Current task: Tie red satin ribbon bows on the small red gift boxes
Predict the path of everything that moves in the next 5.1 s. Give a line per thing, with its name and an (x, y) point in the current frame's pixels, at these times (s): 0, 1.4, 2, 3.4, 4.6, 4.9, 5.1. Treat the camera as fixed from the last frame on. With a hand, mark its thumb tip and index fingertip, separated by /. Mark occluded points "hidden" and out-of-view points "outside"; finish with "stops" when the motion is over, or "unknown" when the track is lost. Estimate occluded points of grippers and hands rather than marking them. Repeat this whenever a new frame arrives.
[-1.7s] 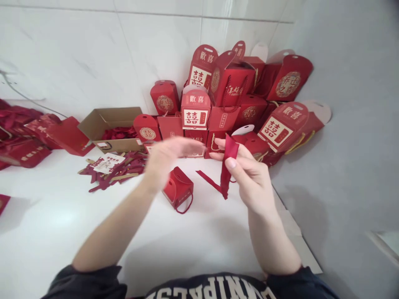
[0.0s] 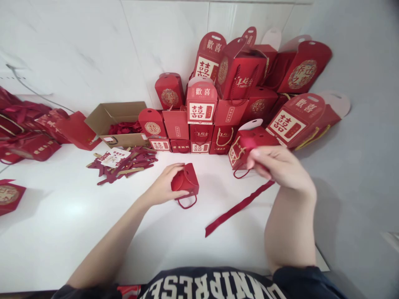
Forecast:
small red gift box with cord handle: (186, 180) (187, 187) (179, 189) (184, 182) stops
red satin ribbon: (249, 199) (230, 208) (223, 198) (230, 181) (210, 187) (213, 189) (215, 190)
left hand: (189, 193)/(186, 169) (190, 179)/(193, 182) (172, 170)/(173, 173) (190, 192)/(191, 168) (192, 191)/(205, 169) (183, 176)/(189, 166) (185, 177)/(190, 172)
right hand: (253, 154)/(248, 167) (199, 183)/(208, 193) (194, 182)/(192, 175) (228, 182)/(240, 181) (202, 173)/(198, 175) (204, 173)/(214, 184) (203, 176)/(216, 184)

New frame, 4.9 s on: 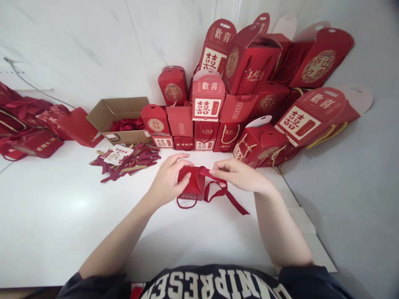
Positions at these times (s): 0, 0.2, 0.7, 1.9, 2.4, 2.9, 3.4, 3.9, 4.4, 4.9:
red satin ribbon: (220, 189) (222, 189) (222, 191) (206, 191) (198, 182) (196, 183) (197, 180) (186, 173) stops
left hand: (188, 175)/(195, 164) (190, 175)/(195, 170) (196, 177)/(198, 178) (187, 168)/(187, 171) (181, 176)/(185, 170) (180, 177)/(182, 177) (181, 175)/(182, 177) (178, 177)/(182, 172) (178, 179)/(182, 176) (180, 178)/(183, 178)
right hand: (210, 172)/(221, 183) (209, 174)/(223, 183) (206, 176)/(216, 186) (195, 175)/(195, 176) (191, 171)/(195, 177) (187, 174)/(190, 180) (190, 177)/(192, 181) (189, 174)/(192, 180) stops

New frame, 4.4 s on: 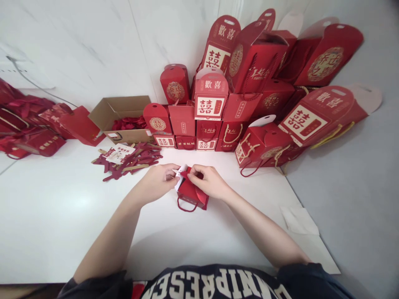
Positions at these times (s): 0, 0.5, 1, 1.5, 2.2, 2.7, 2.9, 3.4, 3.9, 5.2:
red satin ribbon: (188, 173) (186, 173) (182, 174) (202, 184) (205, 185) (208, 178) (211, 174) (206, 149) (200, 157) (202, 164)
left hand: (180, 178)/(185, 176) (182, 178)/(185, 177) (175, 173)/(172, 174) (139, 170)/(137, 170) (184, 181)/(169, 186) (177, 182)/(169, 193) (185, 175)/(193, 172) (205, 151)/(198, 138) (200, 147)/(195, 149) (204, 151)/(205, 145)
right hand: (190, 175)/(193, 181) (189, 175)/(192, 181) (190, 173)/(192, 179) (222, 177)/(220, 180) (216, 185)/(218, 193) (235, 154)/(241, 157) (229, 148)/(234, 144) (216, 150)/(214, 147) (202, 158)/(201, 162) (211, 156)/(213, 158)

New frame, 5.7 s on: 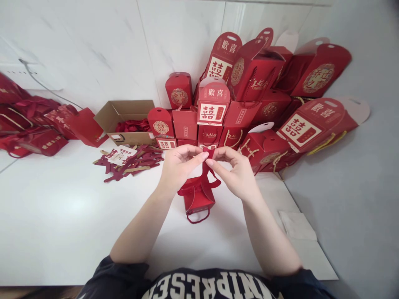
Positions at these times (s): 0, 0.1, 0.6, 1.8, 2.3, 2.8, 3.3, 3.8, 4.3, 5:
small red gift box with cord handle: (198, 195) (198, 195) (199, 197) (209, 200) (210, 200) (210, 199) (210, 198) (210, 199) stops
red satin ribbon: (206, 170) (207, 170) (213, 155) (218, 161) (226, 162) (230, 167) (241, 165) (235, 162) (221, 162) (225, 162)
left hand: (209, 156)/(206, 154) (209, 155)/(205, 154) (195, 195)/(197, 186) (209, 198)/(213, 197) (209, 197)/(213, 193) (206, 189)/(211, 193) (207, 189)/(216, 183) (207, 191)/(215, 184) (212, 199)/(217, 196) (215, 196)/(218, 196)
right hand: (210, 161)/(213, 154) (211, 161)/(212, 160) (223, 134)/(224, 139) (228, 141)/(231, 145) (242, 142)/(246, 147) (246, 152)/(247, 156) (259, 145)/(261, 151) (251, 148)/(253, 151) (232, 145)/(233, 149) (249, 133)/(244, 132)

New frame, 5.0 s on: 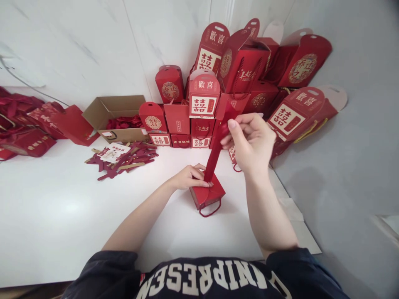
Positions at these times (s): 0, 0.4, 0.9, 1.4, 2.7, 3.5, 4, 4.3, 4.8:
red satin ribbon: (214, 152) (207, 173) (210, 174) (231, 171) (196, 190) (198, 190) (202, 191) (211, 183) (210, 185)
right hand: (235, 123)/(231, 122) (217, 179)/(212, 178) (212, 171)/(208, 172) (256, 162)/(255, 163) (212, 184)/(217, 182) (217, 183)/(217, 183) (215, 199)/(213, 196) (216, 173)/(210, 173) (212, 180)/(208, 181)

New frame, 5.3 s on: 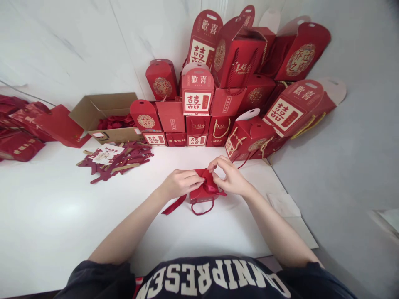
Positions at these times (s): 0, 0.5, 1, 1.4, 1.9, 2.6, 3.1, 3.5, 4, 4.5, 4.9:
red satin ribbon: (208, 183) (206, 180) (208, 182) (207, 179) (207, 180) (206, 179) (205, 180) (201, 182) stops
left hand: (201, 182)/(203, 181) (201, 182)/(203, 181) (201, 184)/(204, 183) (201, 183)/(205, 183) (201, 184)/(205, 183) (201, 182)/(205, 181) (203, 185)/(198, 179) (197, 185)/(190, 187) (189, 185)/(183, 186) (192, 189)/(180, 192) (192, 186)/(185, 192)
right hand: (214, 176)/(209, 172) (211, 177)/(205, 177) (210, 168)/(204, 168) (223, 160)/(219, 157) (214, 179)/(215, 176) (215, 178)/(213, 177) (218, 179)/(214, 177) (225, 180)/(212, 175) (226, 182)/(213, 177) (217, 168)/(217, 191) (212, 184)/(216, 188)

